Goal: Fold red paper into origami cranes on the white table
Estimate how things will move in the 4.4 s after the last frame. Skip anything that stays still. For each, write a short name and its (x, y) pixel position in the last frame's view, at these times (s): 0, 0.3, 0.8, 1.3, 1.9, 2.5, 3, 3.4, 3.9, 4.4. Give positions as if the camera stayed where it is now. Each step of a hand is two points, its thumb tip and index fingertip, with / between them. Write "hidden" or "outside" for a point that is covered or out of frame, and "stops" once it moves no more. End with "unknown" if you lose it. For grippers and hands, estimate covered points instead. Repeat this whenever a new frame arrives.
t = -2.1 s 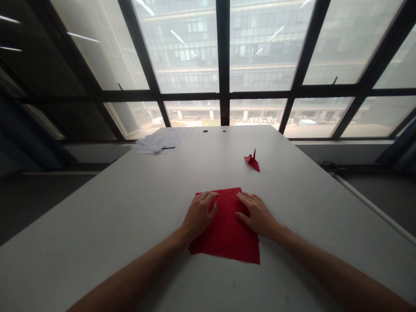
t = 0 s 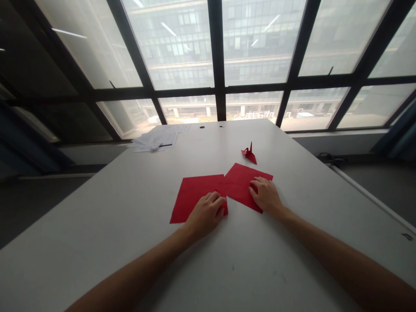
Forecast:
red paper sheet: (247, 185) (247, 184) (246, 184) (246, 183) (243, 187) (236, 198) (236, 203) (236, 201) (233, 182) (236, 191)
stack of red paper sheets: (199, 197) (199, 196) (197, 204) (180, 203) (158, 238) (144, 234) stops
left hand: (222, 208)/(227, 205) (227, 215)/(231, 203) (226, 224)/(228, 220) (149, 173)/(149, 177) (159, 193)/(160, 184) (206, 201)/(200, 179) (233, 213)/(234, 186) (234, 210)/(234, 188) (228, 187)/(225, 182) (234, 185)/(236, 184)
right hand: (251, 188)/(249, 182) (251, 187)/(249, 183) (251, 186)/(249, 180) (250, 187)/(247, 183) (249, 189)/(246, 184) (243, 198)/(237, 189) (242, 208)/(235, 187) (241, 205)/(237, 188) (254, 176)/(259, 162) (243, 188)/(239, 184)

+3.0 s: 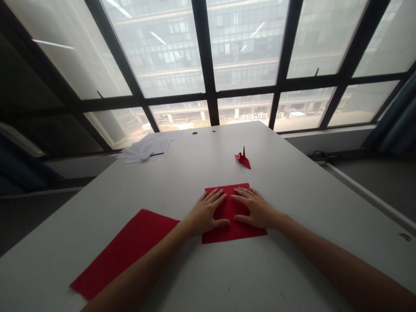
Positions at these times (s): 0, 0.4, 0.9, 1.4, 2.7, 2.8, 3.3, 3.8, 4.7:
red paper sheet: (231, 212) (231, 211) (226, 191) (229, 202) (231, 231) (231, 232) (237, 243) stops
left hand: (229, 224)/(228, 194) (229, 220)/(228, 196) (221, 197)/(218, 192) (226, 196)/(229, 194) (228, 204)/(226, 200) (228, 203)/(227, 199) (226, 203)/(224, 201) stops
right hand: (237, 217)/(230, 195) (236, 214)/(231, 196) (247, 184)/(252, 168) (236, 198)/(232, 194) (235, 197)/(234, 205) (236, 196)/(235, 206) (235, 201)/(234, 209) stops

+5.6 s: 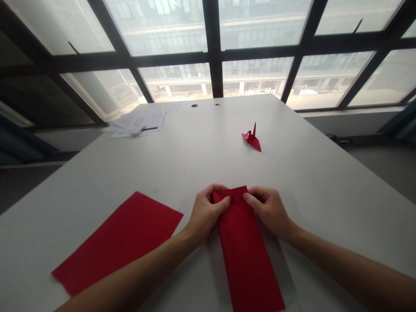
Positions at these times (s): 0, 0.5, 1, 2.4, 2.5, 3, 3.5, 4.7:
red paper sheet: (245, 245) (245, 245) (249, 240) (252, 237) (252, 237) (248, 234) (250, 229) (251, 222)
left hand: (232, 197)/(229, 193) (232, 197)/(228, 193) (227, 186)/(234, 190) (224, 183)/(229, 195) (223, 183)/(229, 195) (227, 186)/(234, 200) (228, 187)/(235, 201) (232, 189)/(236, 204)
right hand: (244, 194)/(241, 202) (244, 194)/(241, 202) (250, 188)/(247, 196) (250, 187)/(248, 194) (250, 187)/(248, 194) (250, 185)/(247, 192) (251, 182)/(249, 189) (253, 180)/(251, 185)

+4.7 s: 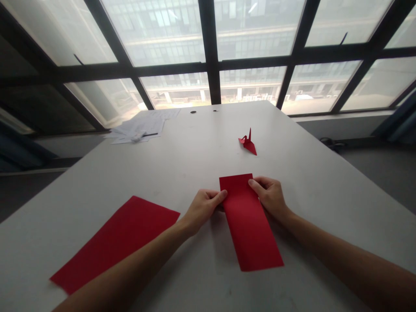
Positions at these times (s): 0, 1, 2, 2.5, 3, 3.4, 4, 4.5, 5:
red paper sheet: (248, 220) (241, 217) (222, 190) (221, 190) (220, 189) (220, 189) (219, 189) (219, 189) (229, 177)
left hand: (229, 189)/(233, 203) (239, 203)/(240, 207) (218, 184)/(217, 182) (216, 184)/(216, 182) (216, 183)/(216, 182) (215, 184)/(216, 182) (216, 183)/(216, 181) (215, 183)/(216, 181) (239, 201)/(242, 196)
right hand: (249, 181)/(247, 186) (250, 179)/(247, 187) (246, 214)/(242, 217) (245, 215)/(239, 212) (245, 217)/(240, 218) (245, 216)/(240, 218) (246, 216)/(241, 220) (245, 215)/(241, 219) (248, 205)/(248, 212)

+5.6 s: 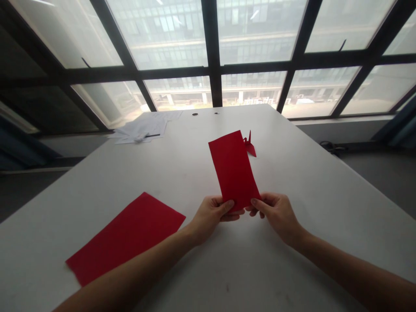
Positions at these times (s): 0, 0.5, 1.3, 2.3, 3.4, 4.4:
red paper sheet: (234, 172) (237, 168) (226, 184) (242, 226) (248, 236) (249, 233)
left hand: (237, 199)/(243, 199) (237, 200)/(244, 204) (225, 190)/(227, 185) (237, 202)/(239, 203) (240, 231)/(251, 213) (238, 232)/(249, 211)
right hand: (250, 199)/(249, 204) (253, 197)/(251, 202) (243, 208)/(244, 214) (246, 205)/(244, 211) (261, 222)/(249, 213) (261, 223)/(248, 213)

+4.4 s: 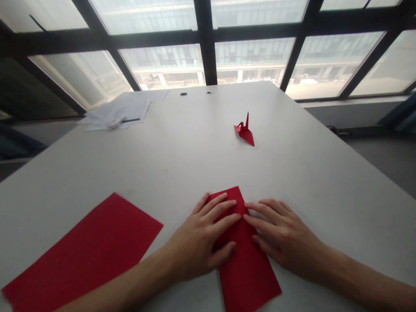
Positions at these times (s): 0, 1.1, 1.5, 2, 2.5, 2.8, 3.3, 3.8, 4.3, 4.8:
right hand: (258, 232)/(242, 220) (266, 234)/(248, 215) (271, 239)/(246, 213) (270, 241)/(245, 209) (270, 241)/(245, 210) (271, 241)/(245, 210) (271, 241)/(245, 210) (271, 241)/(245, 209) (260, 229)/(242, 213) (259, 231)/(244, 217)

